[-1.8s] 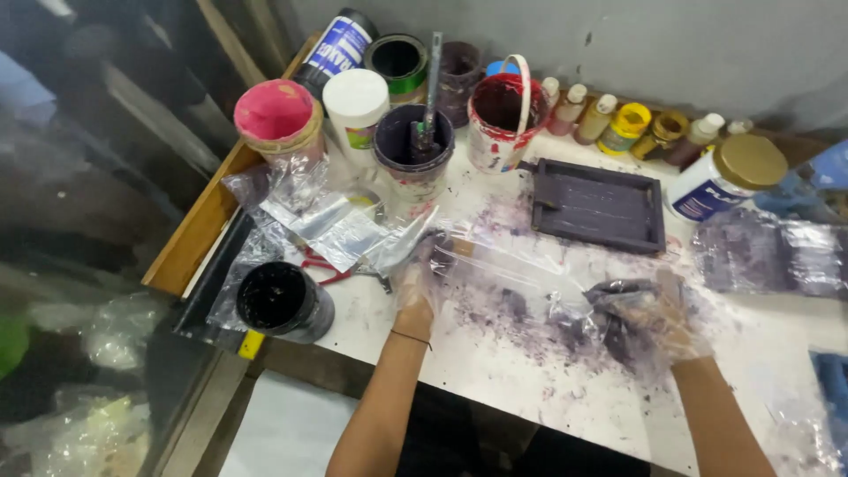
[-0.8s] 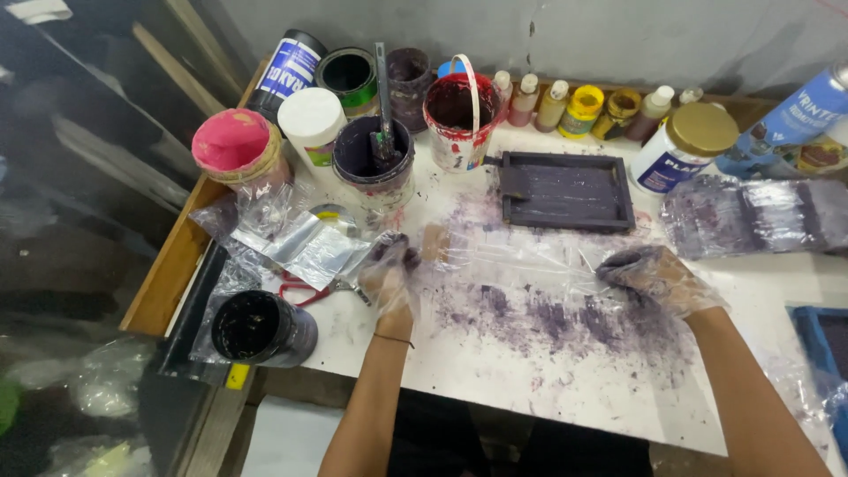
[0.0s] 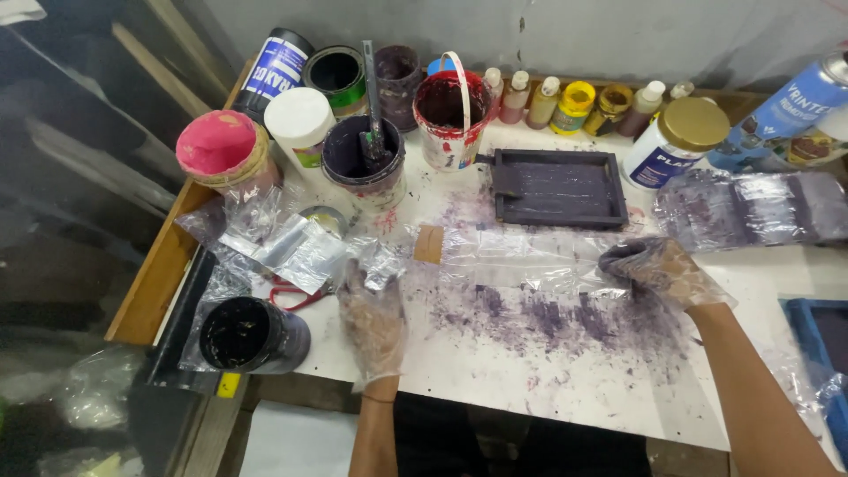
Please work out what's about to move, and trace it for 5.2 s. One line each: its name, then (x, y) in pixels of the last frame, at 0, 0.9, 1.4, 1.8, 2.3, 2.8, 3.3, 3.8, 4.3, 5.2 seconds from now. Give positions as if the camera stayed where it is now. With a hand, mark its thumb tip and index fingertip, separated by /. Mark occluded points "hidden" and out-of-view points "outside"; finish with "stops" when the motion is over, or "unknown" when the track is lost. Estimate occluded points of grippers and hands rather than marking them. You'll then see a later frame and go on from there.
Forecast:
small dark screen-printing frame: (558, 188) (558, 188) (558, 188) (558, 188) (561, 187) (499, 236) (485, 249) stops
small ink-stained squeegee card: (506, 179) (506, 179) (506, 179) (506, 179) (506, 179) (506, 179) (506, 179) (481, 196) (487, 195) (476, 302)
clear plastic strip: (517, 257) (541, 253) (554, 250) (565, 250) (550, 254) (539, 262) stops
left hand: (395, 273)/(357, 256) (476, 280)/(469, 241) (473, 281)/(478, 249) (454, 273)/(458, 250) (447, 266)/(447, 247) (413, 263)/(414, 248) (422, 266)/(422, 248) (454, 273)/(448, 238) (452, 281)/(450, 240) (455, 284)/(446, 242)
right hand: (608, 266)/(604, 256) (625, 275)/(625, 256) (593, 285)/(594, 264) (626, 222)/(634, 220) (652, 209)/(616, 202) (505, 297)/(479, 288) (471, 328)/(452, 303) (495, 226)/(488, 196) (487, 196)/(482, 180) (491, 308)/(483, 291)

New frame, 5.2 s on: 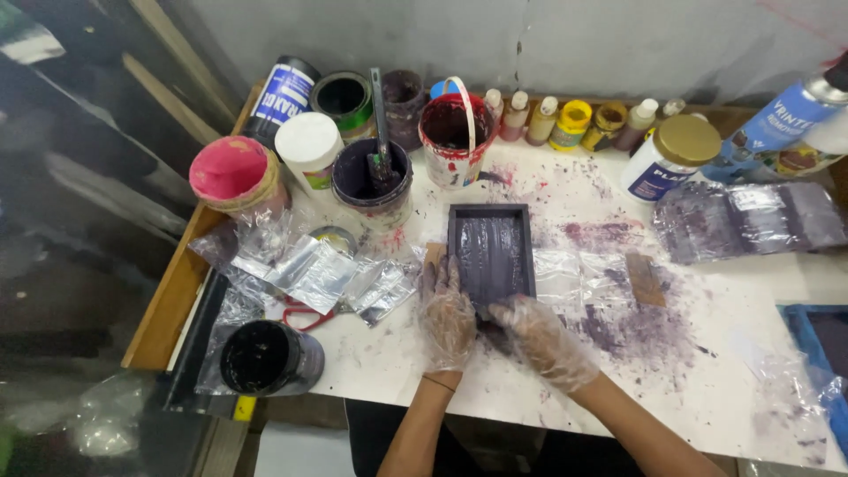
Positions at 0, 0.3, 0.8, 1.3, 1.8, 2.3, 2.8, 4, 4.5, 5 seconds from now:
small dark screen-printing frame: (490, 262) (494, 264) (489, 263) (491, 263) (488, 262) (489, 264) (453, 270) (531, 279) stops
small ink-stained squeegee card: (492, 318) (490, 225) (484, 266) (479, 232) (475, 211) stops
left hand: (462, 298)/(453, 257) (464, 297)/(455, 255) (462, 298)/(451, 256) (461, 297)/(450, 256) (452, 282)/(445, 252) (452, 267)/(443, 234) (419, 282)/(408, 268) (496, 287)/(486, 284) (531, 308)/(496, 253) (540, 343)/(501, 273)
right hand: (499, 321)/(491, 304) (493, 237)/(488, 231) (504, 282)/(498, 275) (502, 251)/(495, 239) (539, 253)/(540, 230) (594, 299)/(587, 264) (596, 303)/(592, 268) (595, 295)/(592, 263) (594, 297)/(591, 264) (572, 242)/(566, 224)

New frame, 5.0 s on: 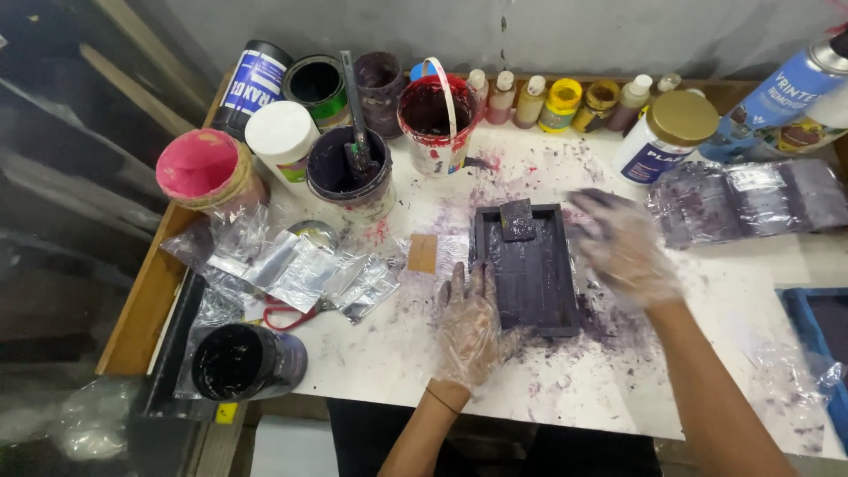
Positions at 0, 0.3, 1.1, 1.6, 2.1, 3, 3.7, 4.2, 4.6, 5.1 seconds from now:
small dark screen-printing frame: (525, 269) (523, 271) (522, 266) (524, 269) (525, 271) (526, 272) (550, 264) (599, 272) (642, 273) (574, 269)
small ink-stained squeegee card: (517, 220) (515, 217) (520, 297) (519, 211) (527, 325) (604, 193) stops
clear plastic strip: (454, 256) (454, 256) (454, 256) (454, 256) (454, 256) (454, 256) (487, 260) (517, 262) (520, 265) (505, 262)
left hand: (529, 337)/(487, 266) (523, 337)/(487, 266) (535, 333)/(486, 261) (538, 328)/(486, 259) (516, 340)/(486, 264) (460, 275)/(459, 243) (452, 279)/(453, 242) (462, 277)/(446, 240) (456, 281)/(451, 246) (450, 271)/(450, 235)
right hand: (561, 232)/(554, 213) (520, 216)/(515, 192) (562, 306)/(524, 292) (548, 221)/(524, 213) (542, 328)/(542, 317) (546, 264)/(556, 230) (567, 260)/(581, 253) (634, 264)/(650, 252) (673, 270)/(687, 254) (598, 261)/(608, 251)

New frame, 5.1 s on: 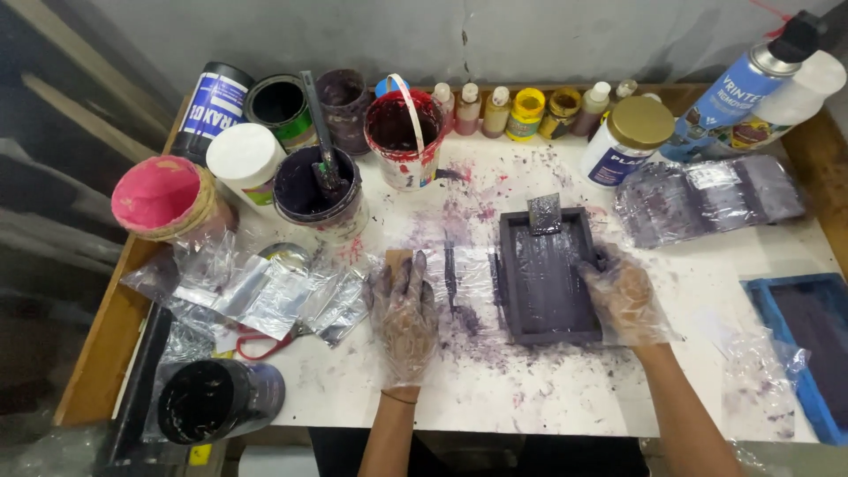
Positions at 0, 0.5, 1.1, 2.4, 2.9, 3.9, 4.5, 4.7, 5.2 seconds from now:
small dark screen-printing frame: (550, 276) (544, 274) (551, 274) (546, 271) (547, 270) (549, 269) (552, 274) (592, 262) (559, 221)
small ink-stained squeegee card: (545, 213) (545, 213) (555, 212) (555, 258) (547, 287) (474, 181) stops
clear plastic strip: (481, 274) (477, 270) (477, 270) (477, 270) (477, 270) (477, 270) (481, 276) (494, 275) (500, 275)
left hand: (427, 287)/(424, 251) (506, 327)/(529, 298) (523, 342)/(536, 320) (538, 340)/(537, 323) (518, 351)/(516, 314) (447, 282)/(448, 254) (430, 263)/(410, 243) (428, 263)/(412, 243) (429, 270)/(430, 255)
right hand: (572, 267)/(581, 256) (582, 267)/(584, 253) (557, 205)/(535, 199) (571, 254)/(544, 246) (582, 293)/(534, 276) (571, 224)/(580, 216) (572, 263)/(578, 250) (611, 259)/(617, 247) (594, 200)/(593, 175)

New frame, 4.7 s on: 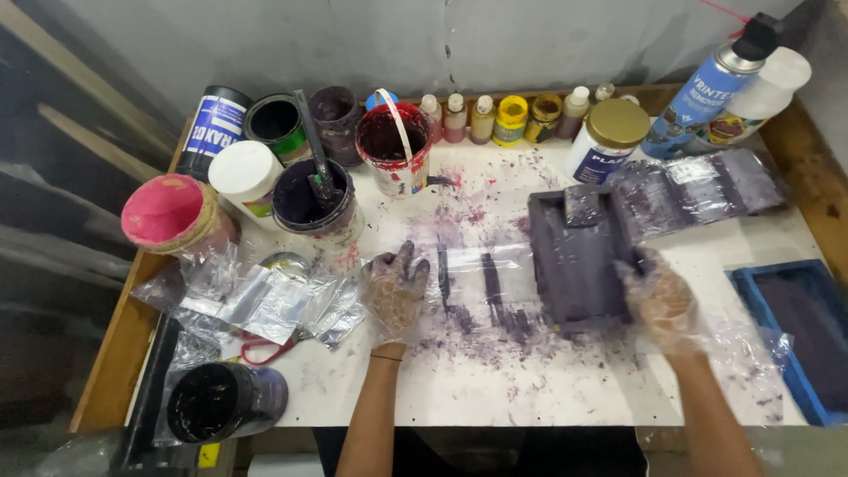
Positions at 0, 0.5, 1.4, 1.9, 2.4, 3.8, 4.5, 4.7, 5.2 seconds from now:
small dark screen-printing frame: (583, 257) (551, 220) (515, 191) stops
clear plastic strip: (490, 274) (495, 274) (497, 275) (500, 272) (581, 264) (677, 201) (672, 192) stops
left hand: (425, 265)/(409, 246) (426, 271)/(426, 256) (435, 271)/(431, 251) (433, 270)/(423, 236) (516, 269)/(497, 226) (652, 200)/(654, 166) (598, 230)/(618, 177) (587, 249)/(596, 206) (433, 325)/(399, 288)
right hand: (600, 253)/(605, 242) (583, 198)/(580, 174) (496, 220)/(495, 211) (591, 262)/(589, 250) (705, 255)/(697, 237) (834, 148)/outside outside (753, 199)/(795, 207) (450, 299)/(442, 283)

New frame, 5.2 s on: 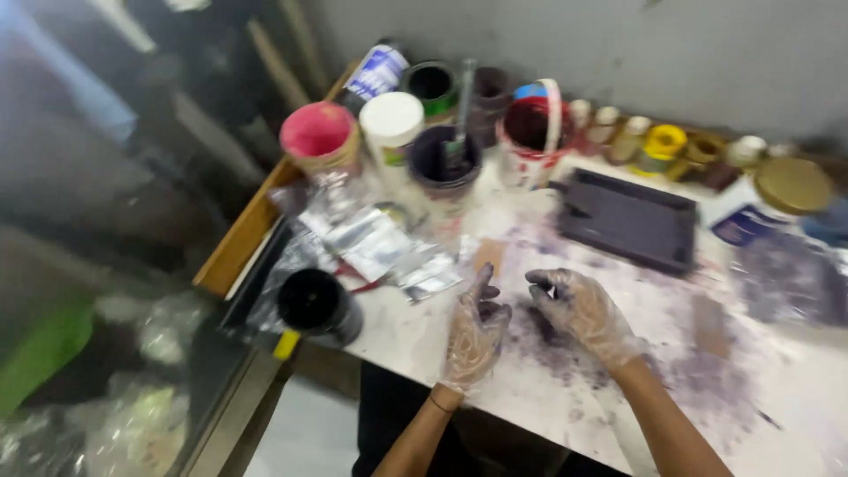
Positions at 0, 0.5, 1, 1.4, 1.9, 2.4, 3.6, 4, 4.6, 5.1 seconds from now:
clear plastic strip: (378, 248) (378, 248) (378, 248) (378, 248) (386, 250) (446, 274) (613, 290) stops
left hand: (507, 310)/(486, 265) (440, 305)/(424, 283) (437, 305)/(428, 283) (432, 304)/(423, 280) (431, 304)/(424, 282) (483, 301)/(426, 278) (616, 307)/(591, 279) (582, 288)/(575, 292) (518, 266)/(515, 241) (527, 272)/(518, 246)
right hand: (531, 293)/(527, 276) (469, 232)/(469, 221) (467, 249)/(465, 245) (459, 249)/(468, 250) (464, 260)/(466, 256) (531, 300)/(523, 275) (688, 291)/(678, 268) (703, 313)/(691, 265) (716, 306)/(723, 266) (733, 311)/(745, 265)

